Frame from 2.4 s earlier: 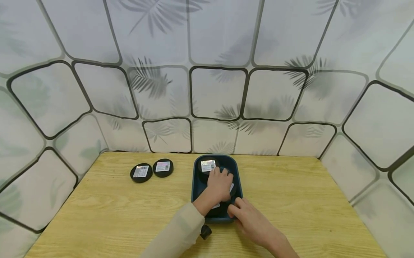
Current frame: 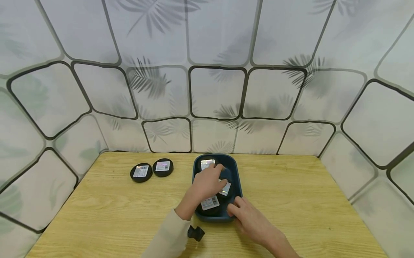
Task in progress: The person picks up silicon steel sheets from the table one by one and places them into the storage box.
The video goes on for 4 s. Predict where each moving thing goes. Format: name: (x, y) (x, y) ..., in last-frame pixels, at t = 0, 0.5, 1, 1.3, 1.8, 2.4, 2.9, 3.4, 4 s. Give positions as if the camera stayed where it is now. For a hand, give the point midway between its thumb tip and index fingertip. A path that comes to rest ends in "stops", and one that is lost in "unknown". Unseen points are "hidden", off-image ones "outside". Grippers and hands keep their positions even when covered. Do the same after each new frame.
left hand: (225, 175) (205, 176) (194, 175) (183, 170) (165, 162) (145, 159) (139, 161) (143, 165) (140, 171)

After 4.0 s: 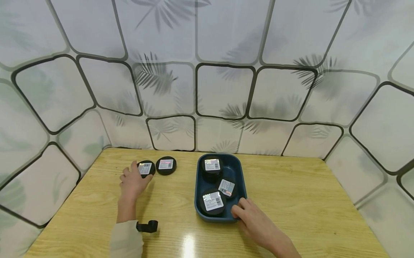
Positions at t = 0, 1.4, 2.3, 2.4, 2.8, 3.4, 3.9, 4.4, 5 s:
black round disc with label: (145, 169) (145, 170) (150, 185) (152, 185) (160, 187) (163, 187) (168, 187) (171, 187) (176, 181)
left hand: (144, 169) (143, 168) (150, 185) (151, 186) (159, 188) (165, 183) (168, 187) (172, 187) (177, 180)

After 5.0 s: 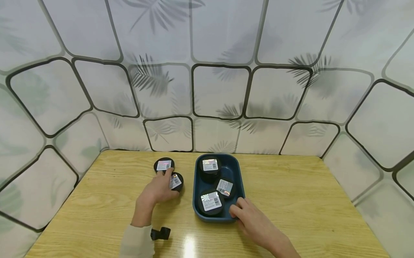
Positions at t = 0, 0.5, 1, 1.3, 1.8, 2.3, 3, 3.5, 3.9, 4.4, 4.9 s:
black round disc with label: (173, 182) (180, 176) (190, 172) (200, 174) (214, 178) (225, 176) (227, 181) (227, 182) (228, 183) stops
left hand: (175, 181) (182, 174) (193, 171) (202, 173) (216, 178) (227, 176) (229, 181) (229, 182) (230, 183) (228, 186) (228, 188)

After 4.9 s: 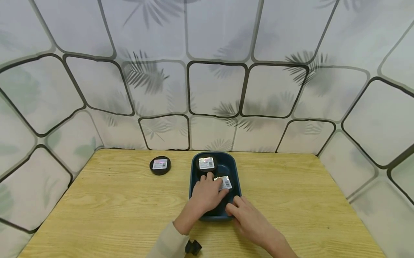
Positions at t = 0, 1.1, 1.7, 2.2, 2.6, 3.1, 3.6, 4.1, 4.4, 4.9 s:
black round disc with label: (160, 165) (160, 165) (160, 165) (160, 165) (160, 165) (161, 165) (161, 165) (162, 166) (165, 168) (169, 164)
left hand: (224, 187) (220, 186) (208, 169) (176, 156) (164, 157) (166, 162) (166, 164) (163, 165) (165, 166) (169, 160)

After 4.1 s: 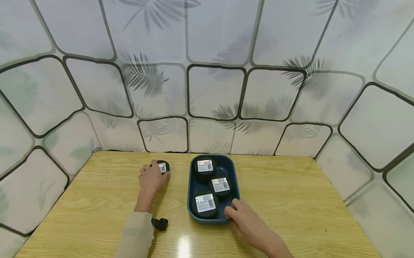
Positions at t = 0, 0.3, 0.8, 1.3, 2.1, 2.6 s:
black round disc with label: (160, 168) (163, 170) (168, 166) (182, 161) (218, 179) (224, 183)
left hand: (162, 167) (163, 168) (168, 162) (182, 159) (220, 177) (225, 181)

